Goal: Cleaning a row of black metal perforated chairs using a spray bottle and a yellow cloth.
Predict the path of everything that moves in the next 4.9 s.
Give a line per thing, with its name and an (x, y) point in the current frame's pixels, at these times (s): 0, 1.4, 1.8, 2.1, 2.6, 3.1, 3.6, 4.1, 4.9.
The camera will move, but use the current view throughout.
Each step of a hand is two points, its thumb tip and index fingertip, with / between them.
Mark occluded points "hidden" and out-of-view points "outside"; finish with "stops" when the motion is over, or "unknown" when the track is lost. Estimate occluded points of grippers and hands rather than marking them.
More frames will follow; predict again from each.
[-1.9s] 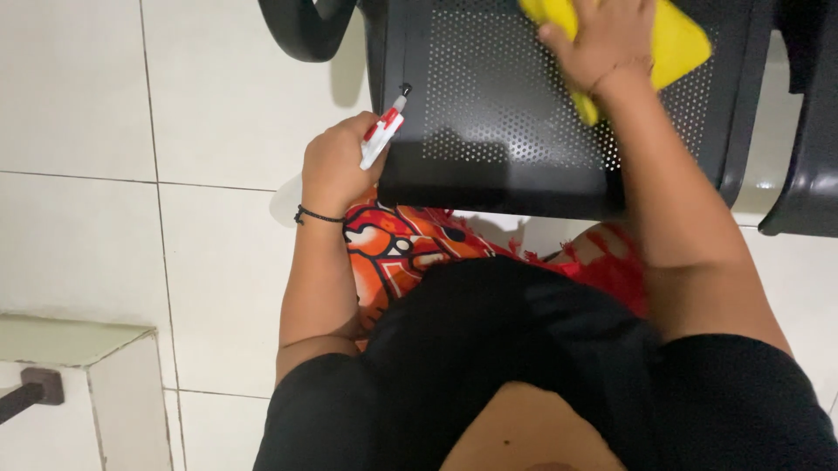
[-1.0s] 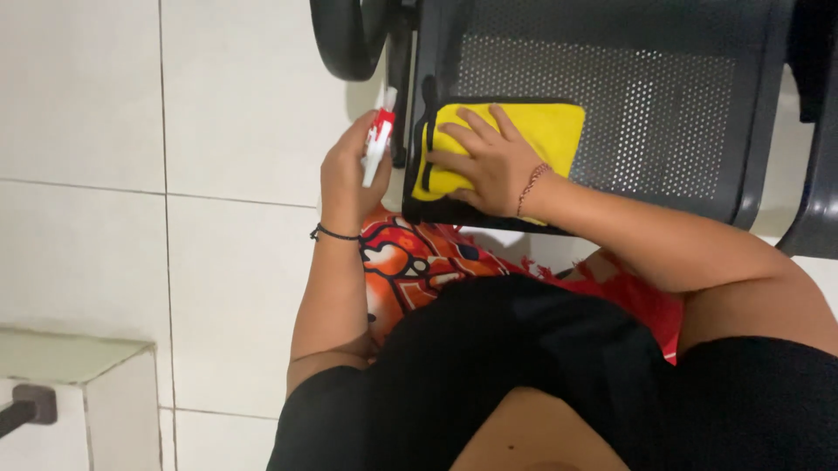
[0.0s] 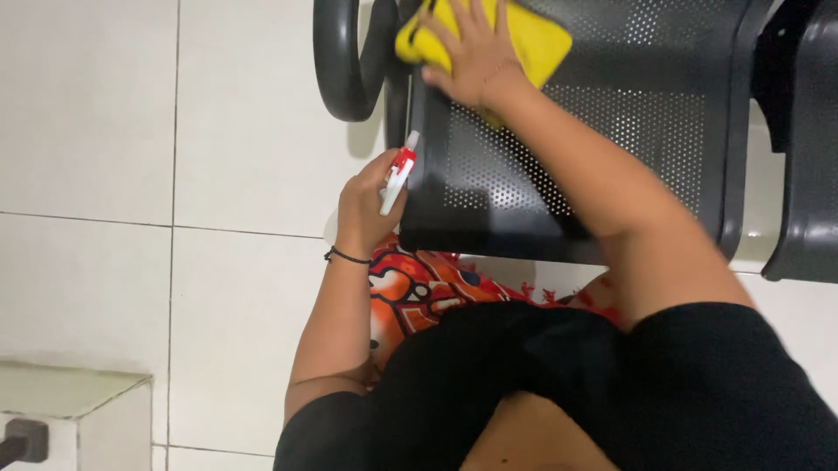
yellow cloth: (498, 42) (501, 177) (503, 53) (496, 142) (768, 175) (738, 117) (500, 75) (507, 29) (478, 92)
spray bottle with red and white trigger: (390, 188) (383, 181) (378, 169) (378, 169) (411, 179) (393, 184) (380, 193) (384, 198) (377, 196)
left hand: (401, 185)/(401, 149) (396, 175)/(388, 143) (391, 159)/(378, 132) (397, 160)/(380, 133) (431, 168)/(426, 143) (410, 169)/(399, 137) (398, 175)/(384, 145) (401, 187)/(387, 155) (394, 186)/(378, 152)
right hand: (429, 75)/(433, 23) (442, 220)/(419, 171) (422, 78)/(423, 23) (438, 188)/(422, 136) (671, 161)/(707, 113) (637, 94)/(682, 41) (416, 128)/(403, 79) (429, 87)/(406, 41) (398, 118)/(394, 65)

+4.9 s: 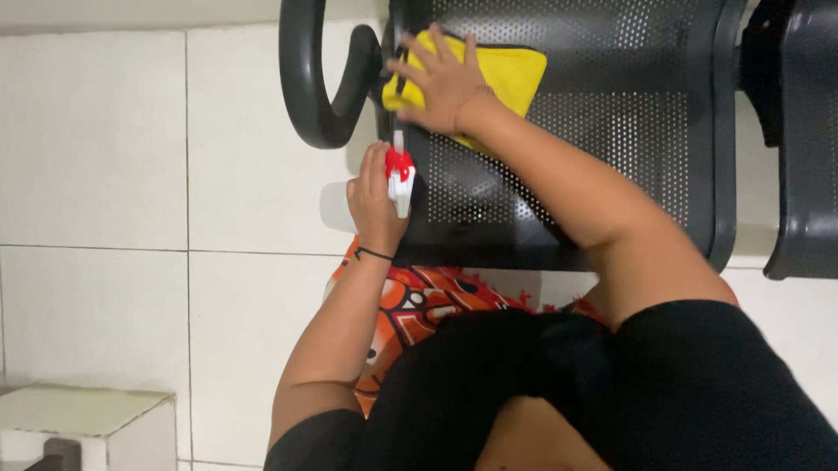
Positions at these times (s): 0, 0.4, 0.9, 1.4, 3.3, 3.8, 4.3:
yellow cloth: (474, 84) (493, 84) (592, 184) (629, 199) hidden (742, 191) (757, 129)
spray bottle with red and white trigger: (386, 187) (384, 182) (393, 181) (398, 169) (398, 157) (395, 158) (388, 147)
left hand: (401, 177)/(384, 144) (401, 168)/(381, 138) (417, 169)/(385, 140) (419, 157)/(392, 129) (418, 148)/(392, 121) (415, 149)/(389, 121) (409, 139)/(381, 113)
right hand: (402, 115)/(394, 67) (418, 112)/(407, 61) (537, 224)/(516, 187) (566, 237)/(550, 185) unknown

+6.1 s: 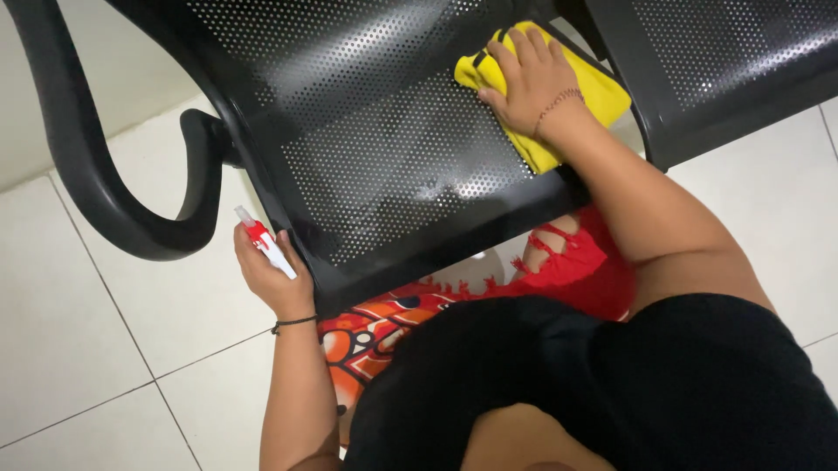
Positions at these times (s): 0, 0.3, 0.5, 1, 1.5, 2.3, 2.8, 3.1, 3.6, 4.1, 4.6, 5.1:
yellow cloth: (547, 94) (508, 96) (481, 98) (441, 125) (489, 83) (426, 97) (476, 49) (438, 125) (478, 115) (538, 83) (515, 35) (516, 18)
spray bottle with red and white trigger: (266, 249) (264, 249) (261, 253) (261, 259) (259, 264) (260, 259) (254, 255) (249, 254) (249, 255) (256, 251) stops
left hand: (281, 232)/(241, 222) (279, 232)/(240, 222) (275, 236)/(238, 225) (273, 241)/(232, 233) (271, 247)/(231, 238) (273, 241)/(233, 233) (267, 240)/(227, 232) (265, 238)/(225, 229) (264, 239)/(224, 232) (271, 234)/(233, 226) stops

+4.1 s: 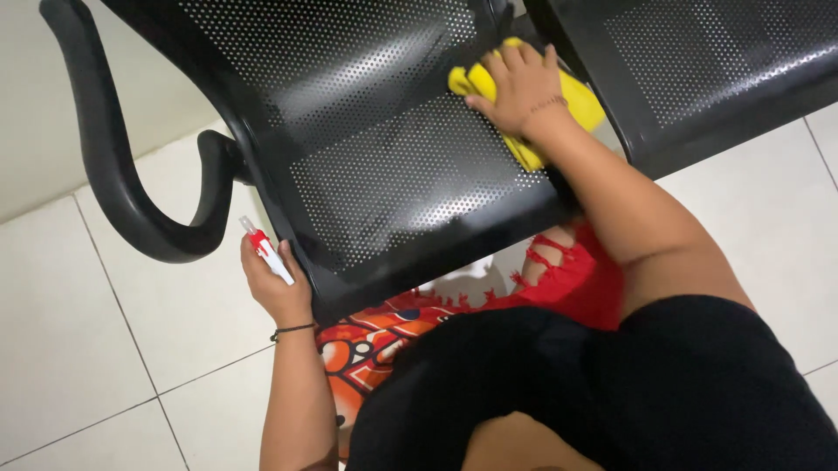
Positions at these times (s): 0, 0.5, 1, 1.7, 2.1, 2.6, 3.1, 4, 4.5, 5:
yellow cloth: (533, 102) (510, 60) (511, 45) (533, 92) (547, 121) (417, 198) (530, 136) (699, 44) (698, 34) (595, 156)
spray bottle with red and white trigger: (268, 256) (267, 253) (267, 252) (264, 255) (263, 251) (251, 252) (250, 244) (241, 251) (294, 287) (294, 317)
left hand: (283, 241)/(248, 233) (282, 239)/(247, 230) (281, 238)/(246, 228) (277, 240)/(243, 232) (276, 239)/(241, 231) (263, 240)/(228, 231) (267, 230)/(232, 224) (261, 239)/(235, 231) (305, 279)/(276, 273) (304, 306)/(283, 300)
right hand: (468, 97)/(485, 48) (454, 65)/(471, 12) (449, 45)/outside unknown

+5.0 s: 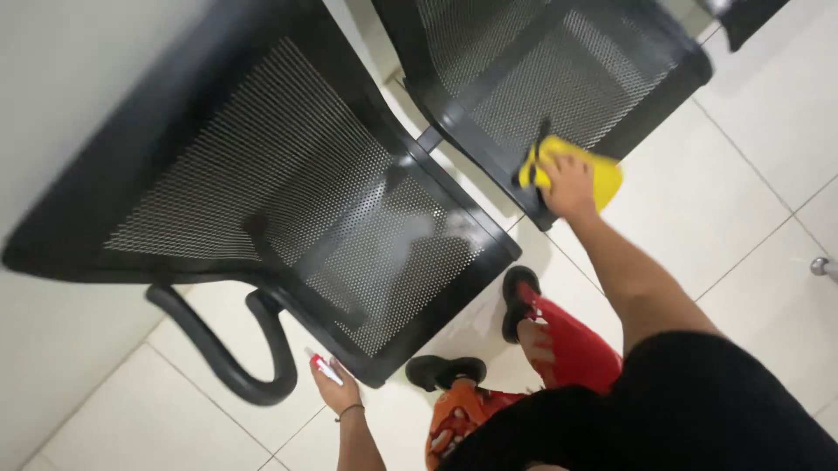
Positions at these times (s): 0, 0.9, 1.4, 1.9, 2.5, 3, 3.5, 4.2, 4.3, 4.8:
yellow cloth: (574, 170) (530, 305) (672, 245) (651, 230) (665, 203) (647, 199) (635, 225) outside (459, 5) (429, 61)
spray bottle with red and white trigger: (326, 369) (401, 297) (444, 195) (421, 244) (421, 268) (457, 257) (450, 199) (378, 265) (349, 268) (341, 260)
left hand: (333, 358)/(315, 355) (418, 291)/(398, 265) (459, 195)/(447, 169) (438, 240)/(417, 222) (436, 256)/(411, 245) (469, 250)/(447, 237) (457, 192)/(445, 194) (398, 252)/(360, 237) (369, 247)/(316, 240) (364, 232)/(319, 231)
right hand: (541, 187)/(538, 160) (519, 309)/(510, 274) (576, 253)/(562, 223) (546, 220)/(528, 197) (570, 289)/(544, 275) (593, 279)/(571, 277) (593, 222)/(582, 214) (420, 65)/(416, 45) (411, 87)/(389, 67) (396, 139)/(365, 119)

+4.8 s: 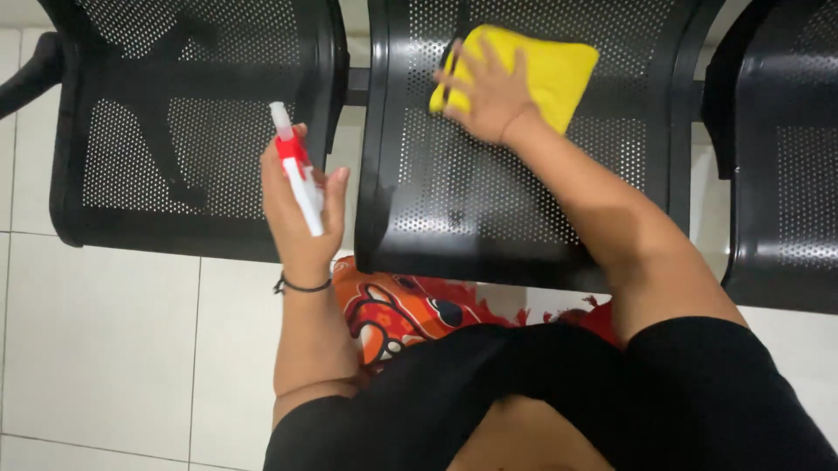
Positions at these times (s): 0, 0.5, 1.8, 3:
yellow cloth: (524, 79) (578, 64) (516, 106) outside
spray bottle with red and white trigger: (297, 177) (336, 179) (321, 211) (315, 206)
left hand: (342, 171)/(298, 132) (365, 179)/(333, 140) (352, 192)/(334, 164) (353, 186)/(329, 155)
right hand: (441, 119)/(429, 79) (498, 81)/(504, 31) (468, 160)/(449, 114) outside

